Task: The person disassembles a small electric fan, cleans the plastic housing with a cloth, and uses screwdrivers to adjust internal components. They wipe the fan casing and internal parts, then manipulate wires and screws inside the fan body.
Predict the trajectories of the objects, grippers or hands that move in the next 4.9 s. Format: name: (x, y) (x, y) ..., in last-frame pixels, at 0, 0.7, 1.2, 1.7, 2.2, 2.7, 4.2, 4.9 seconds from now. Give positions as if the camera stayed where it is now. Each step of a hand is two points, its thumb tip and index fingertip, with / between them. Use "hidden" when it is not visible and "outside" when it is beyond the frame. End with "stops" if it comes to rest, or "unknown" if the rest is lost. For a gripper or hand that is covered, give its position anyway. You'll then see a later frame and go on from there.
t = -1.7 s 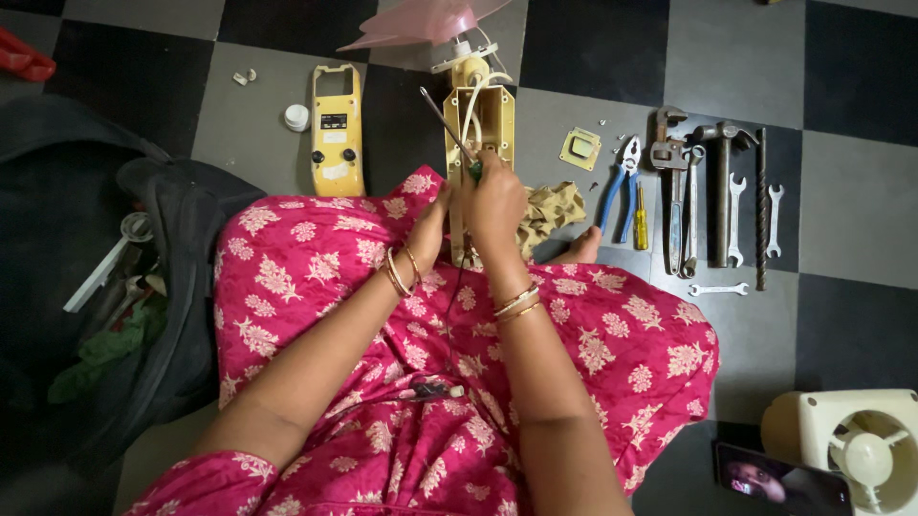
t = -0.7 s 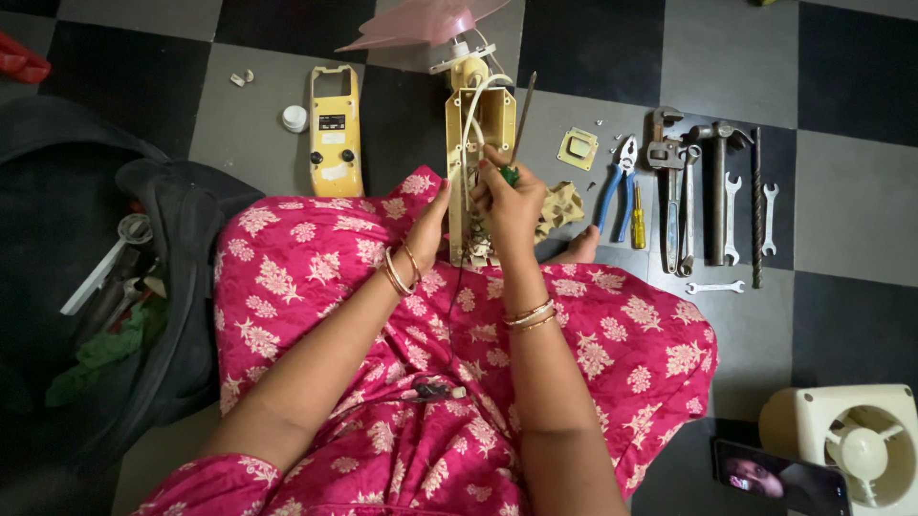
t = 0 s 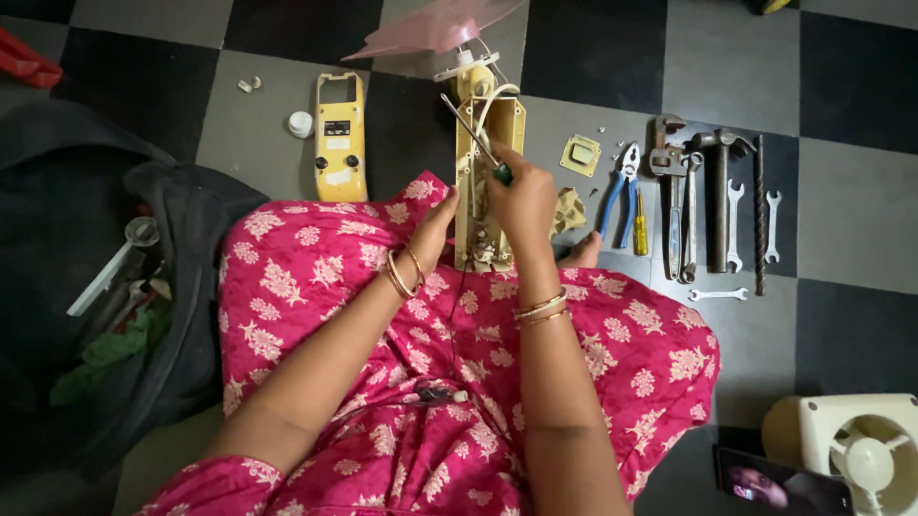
small cream fan with open housing and pink blades: (488, 148) (491, 148) (494, 145) (489, 144) (483, 145) (481, 144) (468, 146) (468, 138)
green-handled screwdriver: (491, 158) (477, 170) (497, 162) (470, 173) (450, 189) (534, 174) (530, 194) (533, 185)
left hand: (451, 191)/(468, 189) (453, 191)/(476, 190) (456, 191)/(468, 190) (452, 192)/(474, 193) (448, 194)/(467, 193) (445, 189)/(470, 195) (454, 199)/(452, 227) (444, 185)/(456, 204)
right hand: (489, 168)/(494, 140) (483, 175)/(489, 147) (493, 166)/(504, 146) (476, 177)/(481, 150) (461, 194)/(468, 151) (519, 190)/(525, 159) (535, 202)/(543, 195) (522, 180)/(527, 181)

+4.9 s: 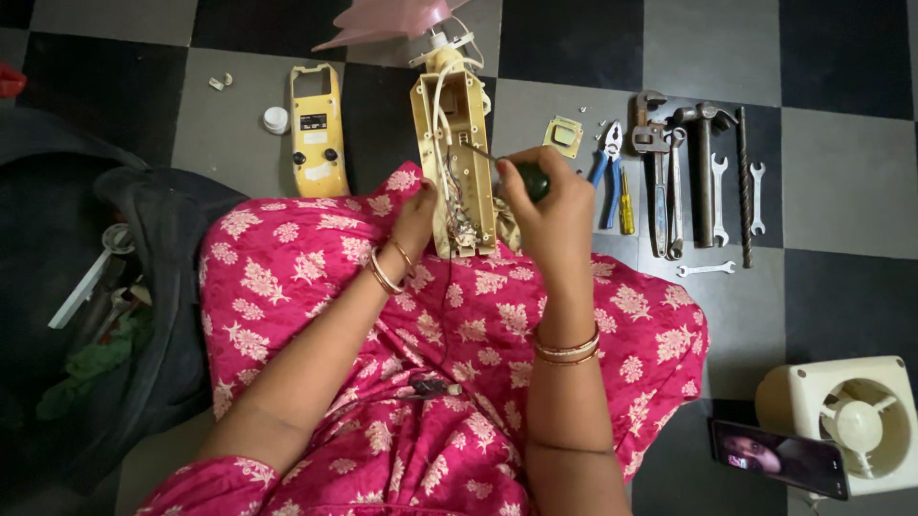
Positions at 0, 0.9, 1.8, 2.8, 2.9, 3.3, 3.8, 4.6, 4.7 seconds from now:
small cream fan with open housing and pink blades: (450, 129) (442, 109) (441, 113) stops
green-handled screwdriver: (514, 169) (501, 187) (501, 189) (521, 179) (523, 179) (521, 178) (532, 191) (513, 197) (514, 198)
left hand: (429, 177)/(442, 197) (389, 152)/(439, 162) (429, 180)/(436, 165) (418, 164)/(431, 170) (420, 165)/(432, 167) (426, 183)/(438, 173) (424, 169)/(438, 172) (409, 161)/(436, 168) (410, 163)/(434, 161)
right hand: (502, 164)/(508, 166) (504, 178)/(507, 184) (512, 180)/(515, 189) (554, 163)/(544, 173) (558, 164)/(546, 170) (556, 164)/(543, 170) (550, 174)/(545, 185) (541, 173)/(530, 178) (546, 173)/(533, 178)

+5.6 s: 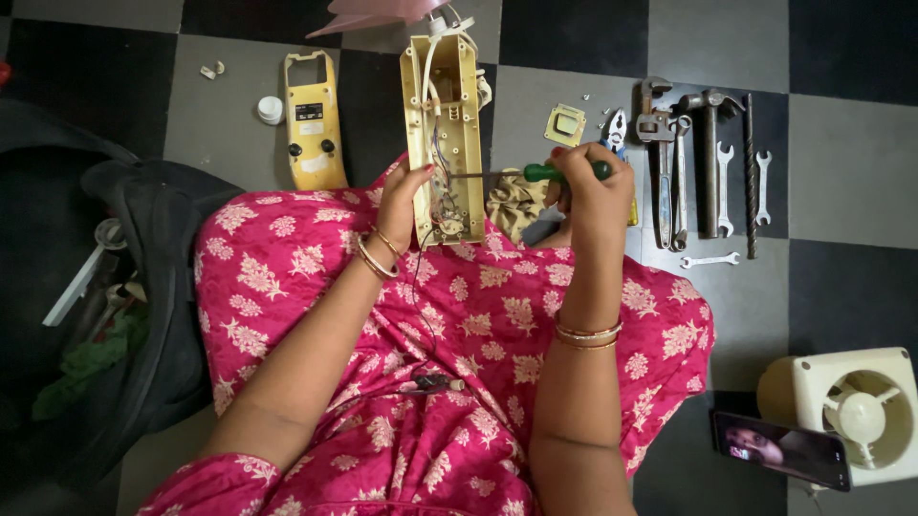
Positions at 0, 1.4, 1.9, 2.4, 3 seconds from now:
small cream fan with open housing and pink blades: (440, 107) (437, 113) (435, 120) (434, 124) (425, 125)
green-handled screwdriver: (529, 173) (644, 148) (673, 200) (641, 203) (629, 215)
left hand: (425, 165)/(438, 169) (421, 173)/(433, 167) (416, 164)/(432, 169) (409, 164)/(431, 158) (388, 157)/(421, 165)
right hand: (564, 152)/(551, 163) (662, 138)/(651, 150) (674, 204)/(698, 199) (656, 208)/(662, 205) (653, 188)/(656, 187)

